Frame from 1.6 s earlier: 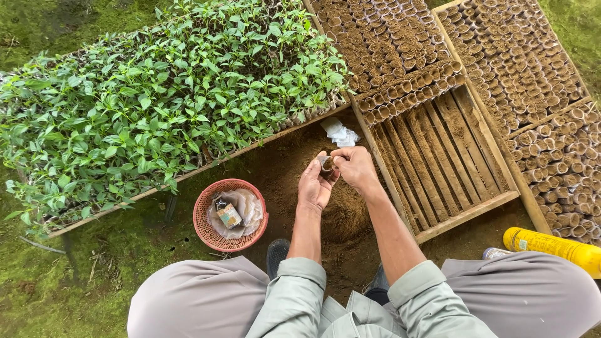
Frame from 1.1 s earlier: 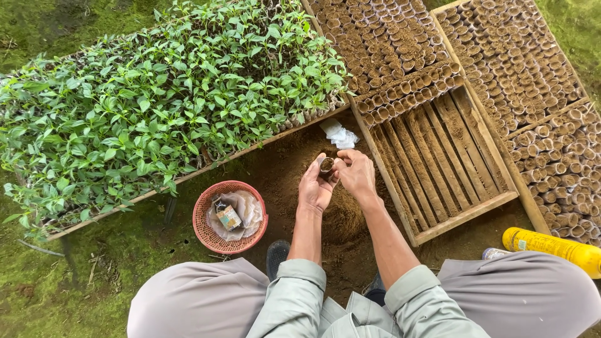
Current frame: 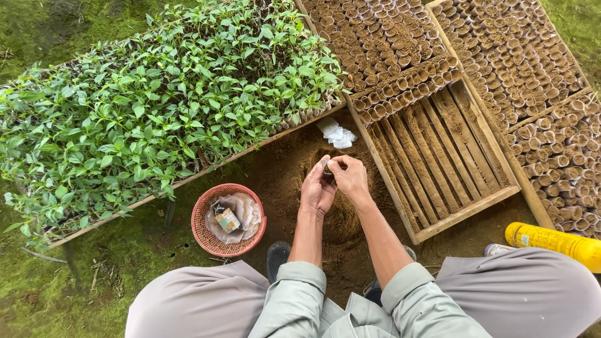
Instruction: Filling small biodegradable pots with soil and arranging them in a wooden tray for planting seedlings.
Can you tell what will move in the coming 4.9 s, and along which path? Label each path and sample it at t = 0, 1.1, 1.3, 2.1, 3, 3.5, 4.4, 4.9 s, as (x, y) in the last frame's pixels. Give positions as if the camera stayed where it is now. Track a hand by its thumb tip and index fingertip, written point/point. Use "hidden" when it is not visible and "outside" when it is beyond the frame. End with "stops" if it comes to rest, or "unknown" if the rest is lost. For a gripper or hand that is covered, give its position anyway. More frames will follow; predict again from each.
small soil-filled seedling pot: (328, 170) (314, 161) (315, 160) (322, 169) (318, 167) (311, 165) (319, 166) (321, 168)
left hand: (319, 164)/(325, 155) (302, 161)/(311, 155) (303, 159)/(311, 155) (309, 165)/(317, 157) (303, 162)/(313, 156) (298, 162)/(308, 155) (307, 163)/(314, 155) (311, 163)/(318, 155)
right hand: (328, 164)/(330, 162) (331, 181)/(335, 171) (324, 202)/(327, 194) (331, 167)/(332, 160) (331, 159)/(335, 156) (325, 202)/(325, 197) (325, 160)/(325, 154) (320, 163)/(327, 160)

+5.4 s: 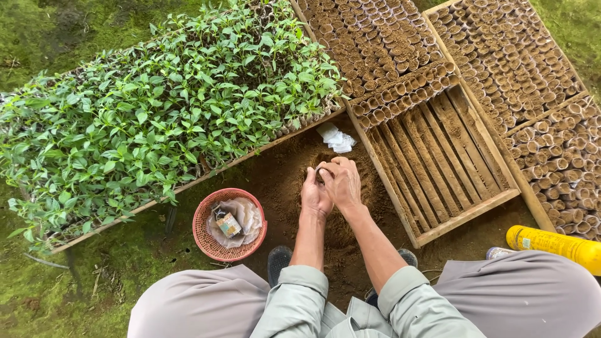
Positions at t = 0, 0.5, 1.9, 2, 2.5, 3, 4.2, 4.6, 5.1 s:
small soil-filled seedling pot: (320, 175) (349, 166) (379, 130) (379, 130) (373, 128) stops
small white seedling pot sleeve: hidden hidden hidden hidden hidden hidden hidden (323, 127) (327, 160)
left hand: (308, 168)/(321, 165) (332, 152)/(353, 157) (354, 139)/(356, 147) (352, 142)/(354, 149) (339, 158)/(338, 157) (317, 159)/(318, 159) (307, 167)/(308, 166) (308, 167)/(310, 167) (317, 159)/(319, 161)
right hand: (321, 170)/(321, 167) (353, 161)/(352, 157) (372, 127)/(373, 125) (373, 128)/(375, 125) (369, 129)/(366, 126) (334, 137)/(324, 130) (322, 137)/(318, 130) (324, 131)/(324, 128) (335, 166)/(337, 162)

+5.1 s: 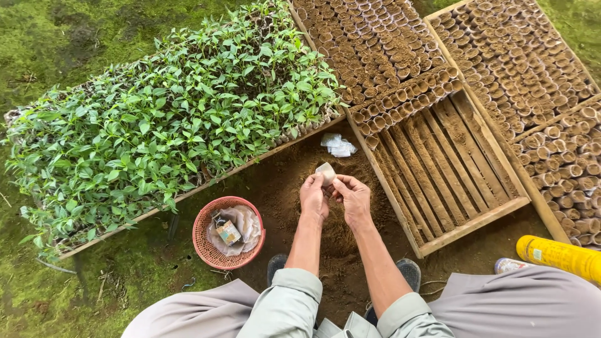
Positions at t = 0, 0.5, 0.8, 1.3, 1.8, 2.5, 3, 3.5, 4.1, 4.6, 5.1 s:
small white seedling pot sleeve: (326, 174) (334, 183) (336, 185) (337, 183) (335, 185) (334, 185) (336, 184) (331, 186) (320, 183) (318, 183) (323, 182)
left hand: (317, 172)/(319, 174) (328, 175)/(332, 181) (330, 181)/(329, 181) (336, 190)/(331, 182) (326, 188)/(330, 185) (326, 187)/(327, 181) (336, 193)/(329, 180) (326, 190)/(327, 189) (320, 189)/(321, 187) (315, 188)/(316, 187) (324, 189)/(324, 188)
right hand: (334, 180)/(336, 176) (342, 182)/(342, 178) (343, 183)/(342, 182) (340, 184)/(339, 182) (340, 185)/(338, 184) (338, 185)/(337, 184) (338, 187)/(337, 185) (338, 189)/(336, 188) (337, 189)/(337, 172) (324, 212)/(322, 211) (328, 191)/(331, 189)

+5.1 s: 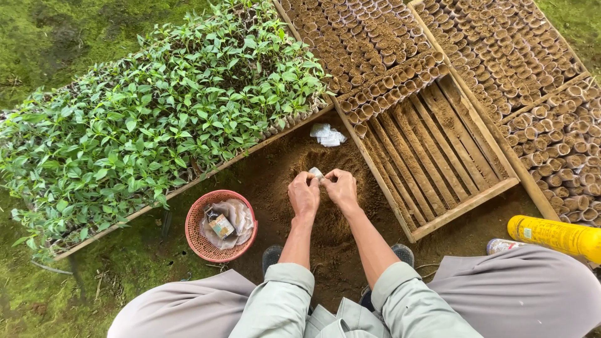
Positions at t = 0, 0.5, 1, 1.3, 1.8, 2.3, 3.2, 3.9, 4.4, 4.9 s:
small white seedling pot sleeve: (316, 174) (326, 178) (327, 179) (327, 179) (331, 178) (326, 171) (309, 173) (314, 171) (319, 173) (321, 175)
left hand: (316, 181)/(316, 179) (324, 182)/(324, 182) (326, 183)/(329, 179) (327, 183)/(329, 180) (327, 179)/(328, 177) (314, 181)/(324, 186) (301, 170)/(307, 165) (304, 167)/(307, 160) (309, 170)/(310, 162) (310, 171)/(314, 164)
right hand: (321, 182)/(324, 181) (335, 177)/(334, 176) (331, 178)/(331, 174) (330, 174)/(330, 174) (335, 179)/(338, 177) (328, 173)/(333, 163) (323, 186)/(322, 173) (324, 172)/(328, 176) (326, 174)/(333, 172) (324, 175)/(333, 177)

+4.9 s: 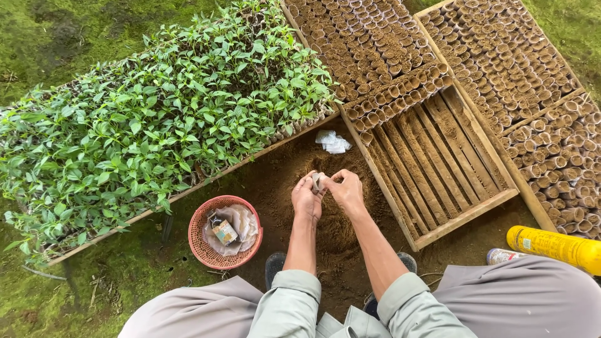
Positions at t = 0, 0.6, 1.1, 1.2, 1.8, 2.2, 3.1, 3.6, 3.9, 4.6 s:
left hand: (308, 177)/(312, 170) (308, 177)/(313, 170) (311, 178)/(314, 171) (311, 179)/(315, 171) (312, 179)/(315, 171) (314, 179)/(317, 172) (298, 175)/(299, 166) (303, 174)/(301, 166) (306, 176)/(304, 167) (312, 174)/(318, 170)
right hand: (322, 182)/(330, 184) (334, 180)/(330, 174) (333, 182)/(326, 175) (333, 182)/(327, 176) (336, 187)/(328, 180) (329, 188)/(327, 186) (321, 211)/(320, 200) (324, 181)/(328, 187) (319, 179)/(323, 184) (324, 178)/(329, 183)

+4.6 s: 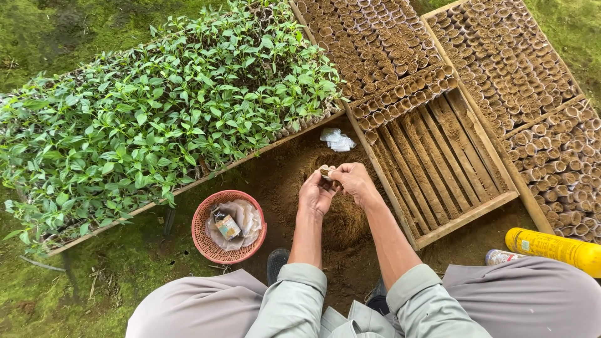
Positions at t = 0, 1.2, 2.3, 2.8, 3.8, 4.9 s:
left hand: (317, 169)/(322, 166) (314, 167)/(318, 165) (314, 168)/(319, 165) (313, 168)/(317, 166) (307, 166)/(312, 159) (315, 166)/(318, 158)
right hand: (329, 173)/(334, 178) (339, 166)/(335, 160) (343, 175)/(332, 166) (331, 173)/(325, 169) (334, 189)/(334, 182) (333, 162)/(326, 159)

